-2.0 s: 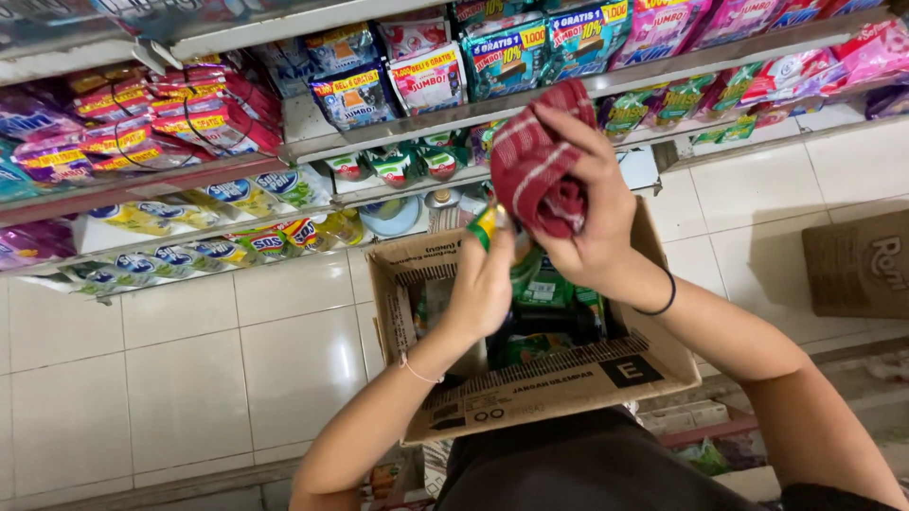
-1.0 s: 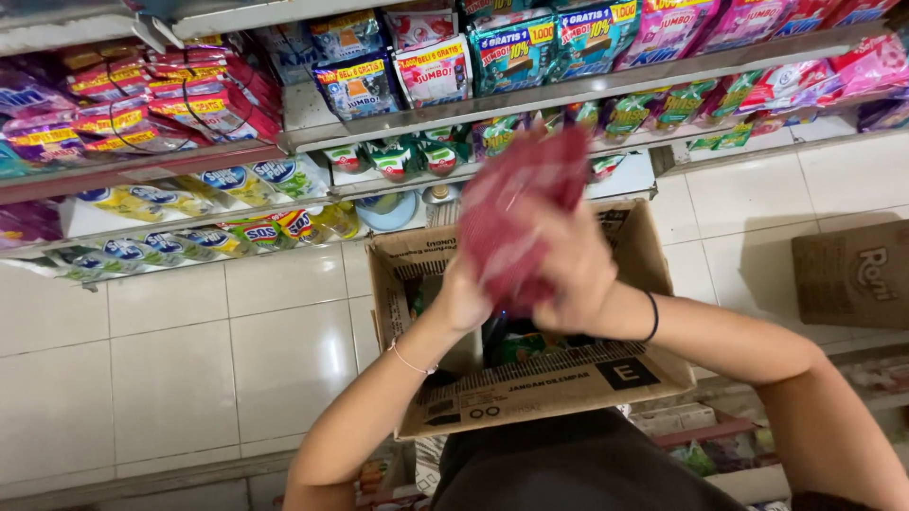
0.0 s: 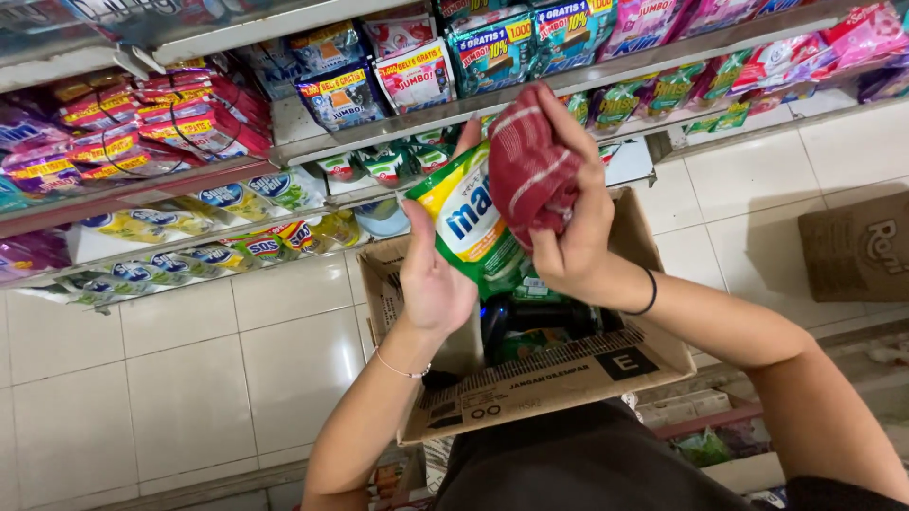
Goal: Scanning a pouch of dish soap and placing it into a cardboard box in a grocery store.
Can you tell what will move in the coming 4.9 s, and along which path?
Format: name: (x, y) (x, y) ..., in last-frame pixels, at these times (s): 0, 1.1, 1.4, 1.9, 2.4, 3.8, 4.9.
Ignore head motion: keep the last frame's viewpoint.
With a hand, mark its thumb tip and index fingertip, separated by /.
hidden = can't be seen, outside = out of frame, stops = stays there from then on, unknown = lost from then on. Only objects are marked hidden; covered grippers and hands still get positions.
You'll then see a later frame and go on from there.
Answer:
green Mama Lemon dish soap pouch: (472, 220) (399, 193) (384, 190) (472, 238) (377, 187) (457, 193) (412, 180)
red checked cloth: (533, 168) (469, 253) (470, 249) (502, 147) (452, 242) (553, 177) (487, 258)
left hand: (402, 193)/(472, 129) (319, 208)/(373, 128) (300, 207)/(348, 124) (417, 193)/(470, 150) (298, 191)/(333, 112) (478, 224)/(475, 185) (416, 197)/(428, 179)
right hand: (535, 197)/(565, 146) (487, 304)/(472, 283) (479, 286)/(471, 274) (489, 199)/(487, 134) (468, 299)/(447, 261) (503, 216)/(521, 151) (503, 294)/(503, 280)

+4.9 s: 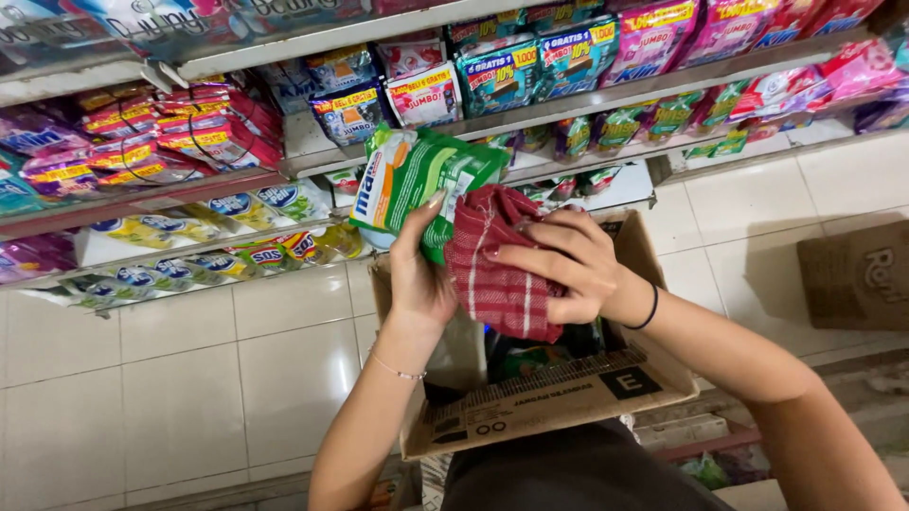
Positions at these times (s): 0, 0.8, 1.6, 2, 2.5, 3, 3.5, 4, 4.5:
green Mama Lemon dish soap pouch: (426, 185) (412, 177) (399, 177) (400, 170) (412, 166) (426, 168) (423, 172) (403, 169) (341, 179)
red checked cloth: (500, 263) (520, 243) (557, 328) (512, 269) stops
black barcode scanner: (533, 345) (533, 345) (533, 345) (533, 345) (498, 312) (474, 338) (475, 346) (434, 342) (457, 294)
left hand: (431, 202)/(442, 185) (445, 202)/(443, 172) (444, 206)/(430, 174) (440, 204)/(422, 166) (453, 198)/(438, 163) (460, 206)/(451, 175) (462, 218)/(459, 184) (457, 209)/(442, 176) (399, 204)/(364, 172)
right hand: (516, 298)/(518, 284) (507, 262)/(531, 245) (488, 305)/(482, 271) (543, 360)/(545, 323) (529, 306)/(524, 286) (520, 352)/(481, 304) (518, 354)/(507, 331) (511, 348)/(489, 329) (527, 310)/(498, 250)

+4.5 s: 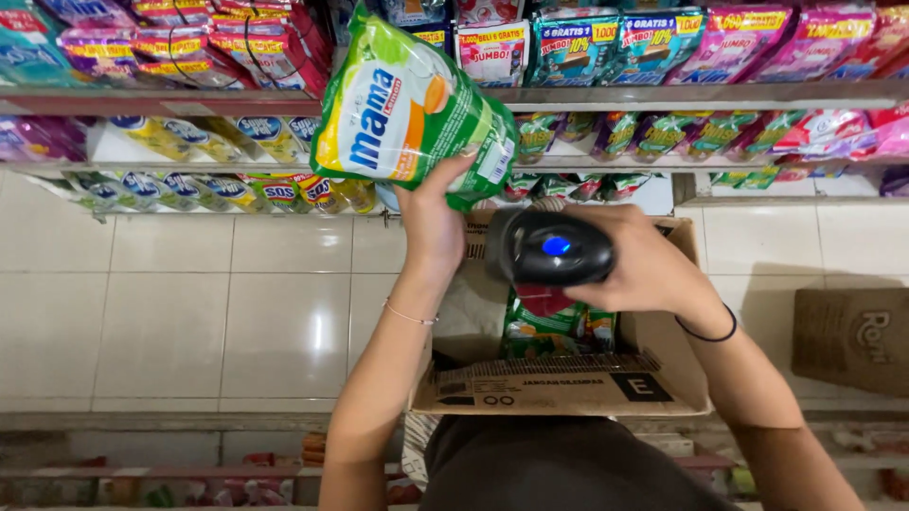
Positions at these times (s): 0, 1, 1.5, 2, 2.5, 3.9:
green Mama Lemon dish soap pouch: (415, 121) (427, 131) (414, 124) (411, 130) (433, 125) (609, 130)
black barcode scanner: (551, 248) (577, 236) (535, 352) (543, 261) (630, 198) (554, 318)
left hand: (468, 159)/(436, 119) (470, 165)/(445, 130) (458, 160)/(436, 125) (484, 175)/(455, 131) (504, 188)/(486, 147) (542, 195)/(519, 121)
right hand: (570, 291)/(555, 227) (569, 249)/(578, 202) (559, 352)/(540, 314) (548, 288)/(542, 240) (593, 220)/(610, 167) (604, 193)/(584, 182)

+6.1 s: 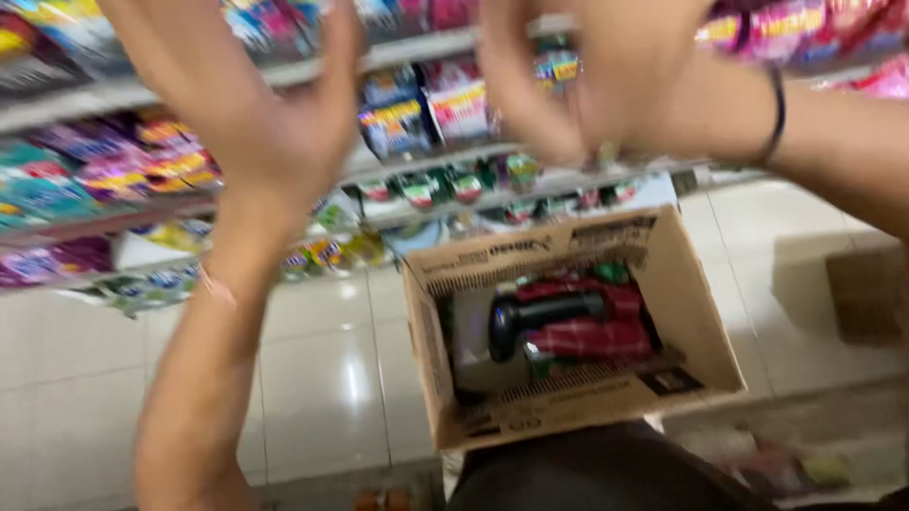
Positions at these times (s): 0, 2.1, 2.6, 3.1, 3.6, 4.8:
red checked cloth: (585, 332) hidden (814, 362) (610, 303) (601, 312) (601, 312)
black barcode scanner: (540, 315) hidden (719, 321) (649, 317) (584, 313) (584, 313)
green Mama Lemon dish soap pouch: hidden (610, 368) (523, 346) (420, 381) (391, 389) (523, 337)
beige cloth: (476, 341) (476, 341) (484, 350) (492, 358) (501, 368) (629, 353)
left hand: (317, 24)/outside (602, 360)/(605, 353) (487, 394)/(478, 385) (362, 461)/(350, 474) (344, 465)/(352, 376) (416, 380)/(462, 318)

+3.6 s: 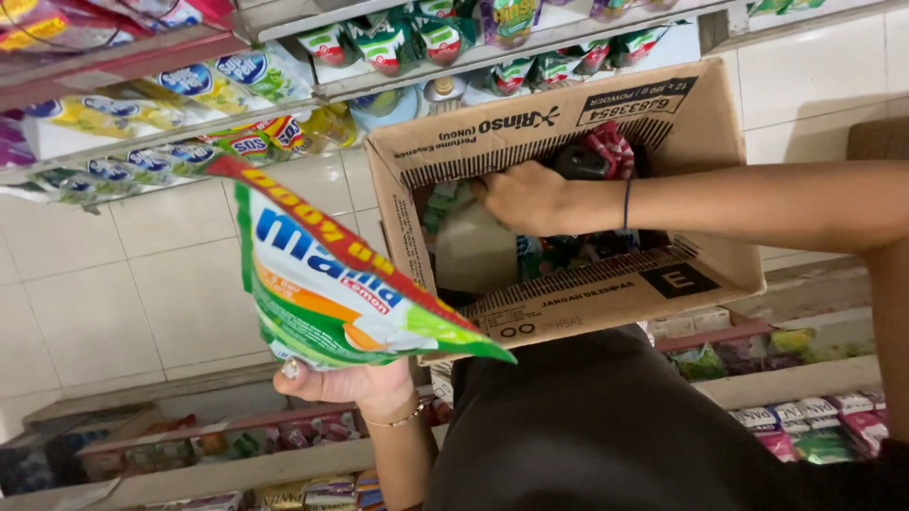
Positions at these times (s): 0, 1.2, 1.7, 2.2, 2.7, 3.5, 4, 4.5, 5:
green Mama Lemon dish soap pouch: (341, 277) (495, 210) (525, 261) (596, 163) (484, 254) (494, 247) (482, 245) (495, 254) (478, 243)
beige cloth: (476, 244) (624, 219) (642, 241) (690, 197) (629, 270) (452, 309) (469, 210) (466, 191) (455, 267)
left hand: (293, 361)/(292, 264) (365, 267)/(420, 189) (375, 371)/(370, 280) (354, 296)/(352, 246) (438, 258)/(505, 226) (448, 279)/(493, 247) (460, 291)/(499, 258) (459, 270)/(503, 256) (444, 274)/(486, 256)
right hand: (505, 218)/(478, 189) (529, 157)/(490, 150) (559, 220)/(530, 212) (650, 89)/(592, 94) (515, 193)/(489, 195) (495, 330)/(439, 301) (503, 255)/(463, 201) (486, 213)/(438, 207) (492, 247)/(429, 284)

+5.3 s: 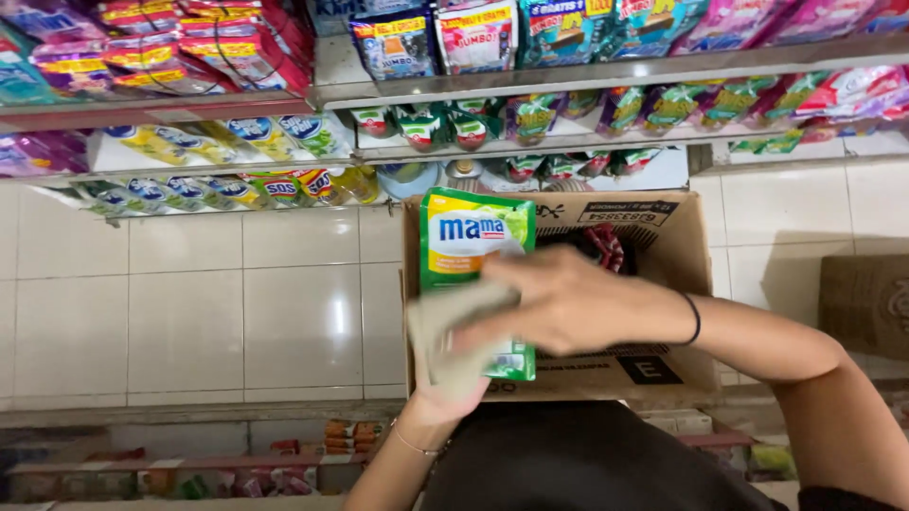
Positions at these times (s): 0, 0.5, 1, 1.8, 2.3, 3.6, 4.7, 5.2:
green Mama Lemon dish soap pouch: (477, 281) (501, 289) (492, 285) (497, 300) (491, 295) (487, 293) (527, 288) (458, 276)
beige cloth: (457, 334) (502, 204) (475, 376) (488, 223) (501, 211) (478, 212) (524, 223) (484, 236)
left hand: (474, 324)/(502, 319) (455, 296)/(499, 285) (453, 315)/(506, 298) (458, 305)/(498, 290) (449, 313)/(484, 296) (448, 300)/(489, 279) (479, 287)/(529, 273) (429, 298)/(469, 278)
right hand: (491, 345)/(460, 360) (533, 221)/(486, 196) (512, 373)/(473, 390) (523, 246)/(478, 228) (540, 240)/(493, 216) (517, 246)/(476, 216) (561, 250)/(527, 220) (522, 269)/(480, 235)

